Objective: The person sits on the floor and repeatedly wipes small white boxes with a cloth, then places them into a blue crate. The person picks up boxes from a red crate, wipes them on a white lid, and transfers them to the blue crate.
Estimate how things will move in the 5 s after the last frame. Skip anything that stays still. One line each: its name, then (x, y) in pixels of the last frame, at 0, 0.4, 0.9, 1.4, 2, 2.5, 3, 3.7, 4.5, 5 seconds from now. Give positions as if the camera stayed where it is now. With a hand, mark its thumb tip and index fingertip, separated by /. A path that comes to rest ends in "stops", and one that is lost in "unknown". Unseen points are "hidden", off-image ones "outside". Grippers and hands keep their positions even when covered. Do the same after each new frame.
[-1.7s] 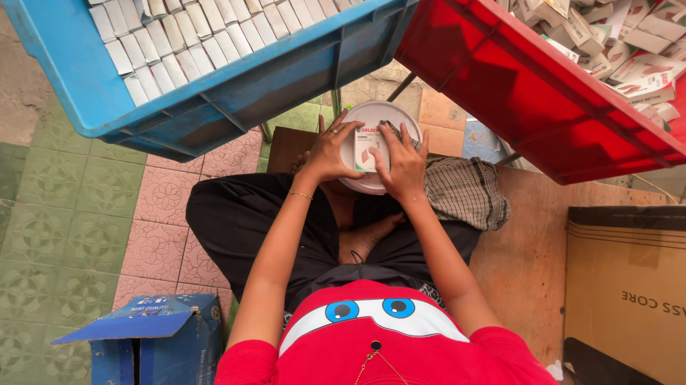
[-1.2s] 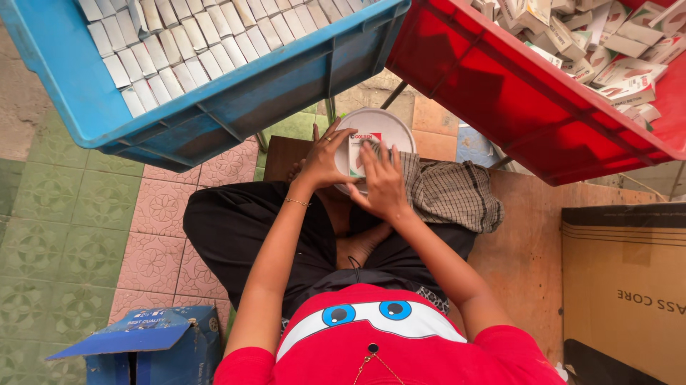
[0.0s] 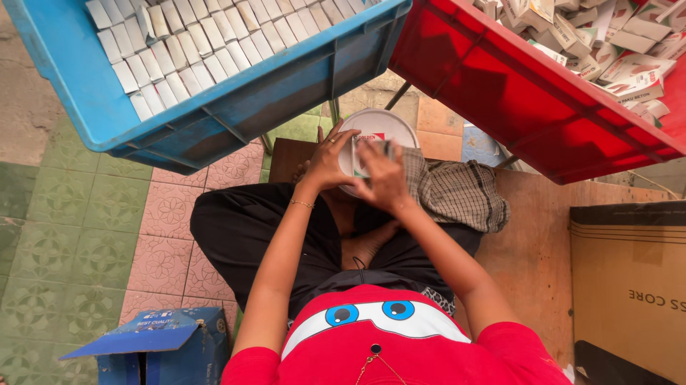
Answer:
small white printed box: (368, 154) (367, 155) (367, 155) (367, 155) (367, 155) (380, 148) (385, 148) (371, 150) stops
left hand: (364, 189)/(361, 133) (356, 178)/(360, 132) (363, 190)/(360, 132) (358, 182)/(358, 132) (361, 186)/(360, 132) (387, 183)/(380, 123) (383, 181)/(387, 126) (369, 183)/(371, 126) stops
right hand: (350, 177)/(356, 147) (345, 173)/(352, 144) (351, 177)/(362, 144) (334, 181)/(351, 143) (360, 179)/(370, 146) (403, 159)/(400, 153) (385, 179)/(379, 156) (386, 170)/(368, 145) (383, 160)/(373, 130) (371, 189)/(363, 155)

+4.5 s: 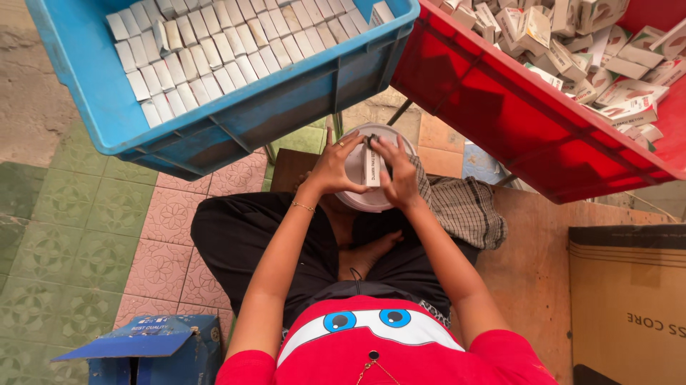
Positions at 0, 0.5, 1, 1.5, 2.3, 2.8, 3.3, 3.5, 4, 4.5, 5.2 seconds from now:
small white printed box: (372, 165) (371, 163) (373, 163) (370, 161) (373, 162) (380, 162) (369, 160) (367, 155) (336, 40) outside (357, 16)
left hand: (369, 193)/(367, 141) (369, 196)/(371, 139) (367, 190)/(371, 138) (366, 193)/(369, 138) (369, 192)/(373, 139) (384, 188)/(382, 134) (377, 160)/(356, 145) (376, 164)/(350, 143) (342, 67)/(308, 22) outside (363, 6)/(351, 11)
right hand: (383, 172)/(374, 143) (371, 199)/(364, 166) (366, 195)/(361, 159) (370, 213)/(362, 165) (373, 195)/(365, 157) (399, 165)/(396, 151) (381, 165)/(395, 155) (380, 162)/(394, 144) (355, 75)/(367, 37) outside (352, 1)/(352, 18)

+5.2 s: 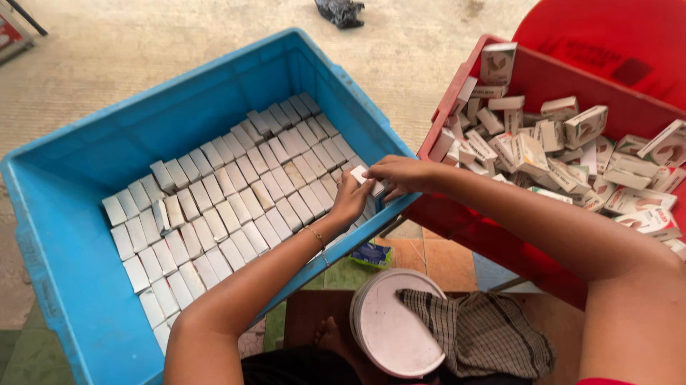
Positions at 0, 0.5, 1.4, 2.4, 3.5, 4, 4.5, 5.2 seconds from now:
small white printed box: (367, 180) (383, 189) (375, 191) hidden hidden hidden hidden hidden
small white printed box: (551, 197) (551, 197) (551, 197) (551, 197) (558, 200) (572, 175) (608, 172) (466, 273)
left hand: (372, 171)/(356, 166) (375, 172)/(370, 174) (374, 173)/(361, 173) (542, 167)/(526, 155) (559, 210)/(540, 184) (577, 159)/(569, 146) (647, 163)/(572, 146) (474, 285)/(430, 246)
right hand: (364, 177)/(363, 183) (374, 151)/(365, 153) (368, 154)/(376, 162) (579, 189)/(575, 185) (589, 171)/(576, 171) (608, 162)/(587, 163) (635, 181)/(614, 154) (497, 297)/(482, 247)

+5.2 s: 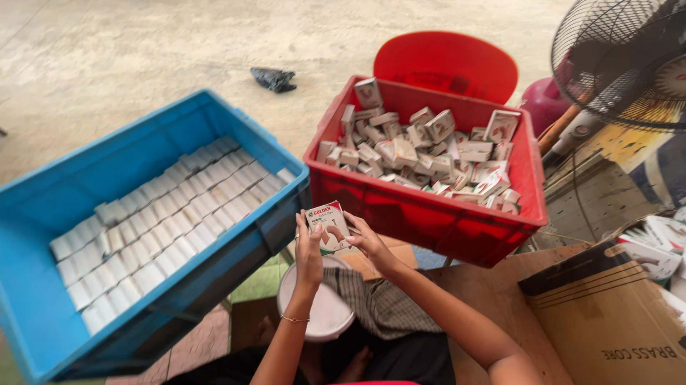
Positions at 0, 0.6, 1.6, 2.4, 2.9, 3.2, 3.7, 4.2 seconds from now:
small white printed box: (327, 227) (316, 287) stops
checkered cloth: (381, 303) (381, 303) (404, 304) (401, 300) (399, 303) (403, 303) stops
left hand: (319, 226)/(298, 213) (313, 293)/(295, 277) (319, 319)/(298, 269) stops
right hand: (349, 238)/(343, 211) (336, 291)/(324, 273) (304, 313)/(300, 286) (304, 326)/(298, 300) (302, 337)/(291, 303) (301, 322)/(295, 293) (313, 302)/(307, 282) (313, 338)/(301, 310)

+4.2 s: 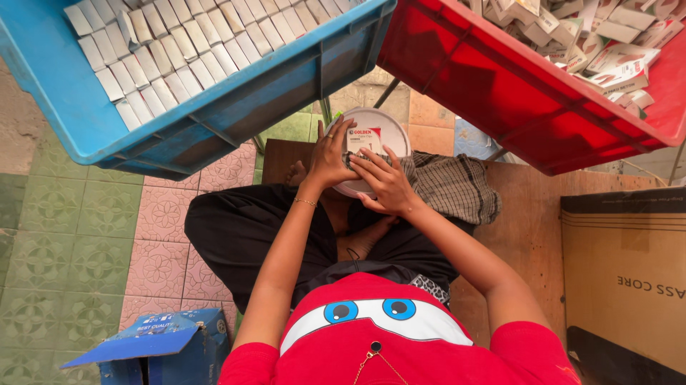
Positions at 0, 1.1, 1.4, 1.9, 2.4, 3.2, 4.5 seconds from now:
right hand: (356, 195)/(350, 165) (357, 162)/(364, 133) (370, 169)/(370, 144) (367, 191)/(360, 169) (375, 179)/(367, 162) (365, 186)/(355, 169) (360, 165)/(358, 139)

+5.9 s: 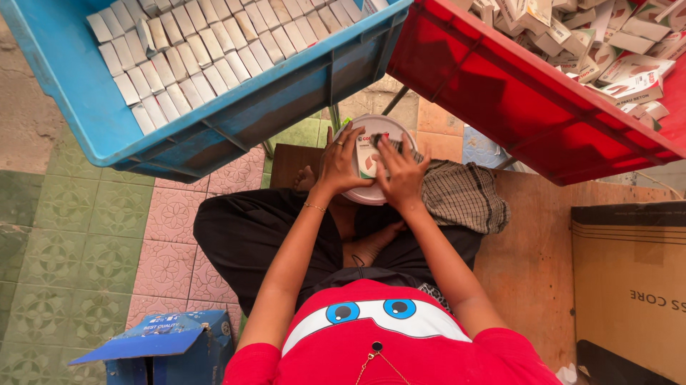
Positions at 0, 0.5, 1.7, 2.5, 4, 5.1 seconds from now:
left hand: (374, 182)/(364, 129) (366, 184)/(364, 128) (365, 173)/(363, 128) (378, 186)/(364, 128) (376, 186)/(377, 134) (379, 188)/(375, 134)
right hand: (376, 163)/(376, 142) (357, 173)/(359, 147) (360, 171)/(361, 146) (367, 176)/(368, 148) (387, 193)/(366, 178) (381, 182)/(367, 149)

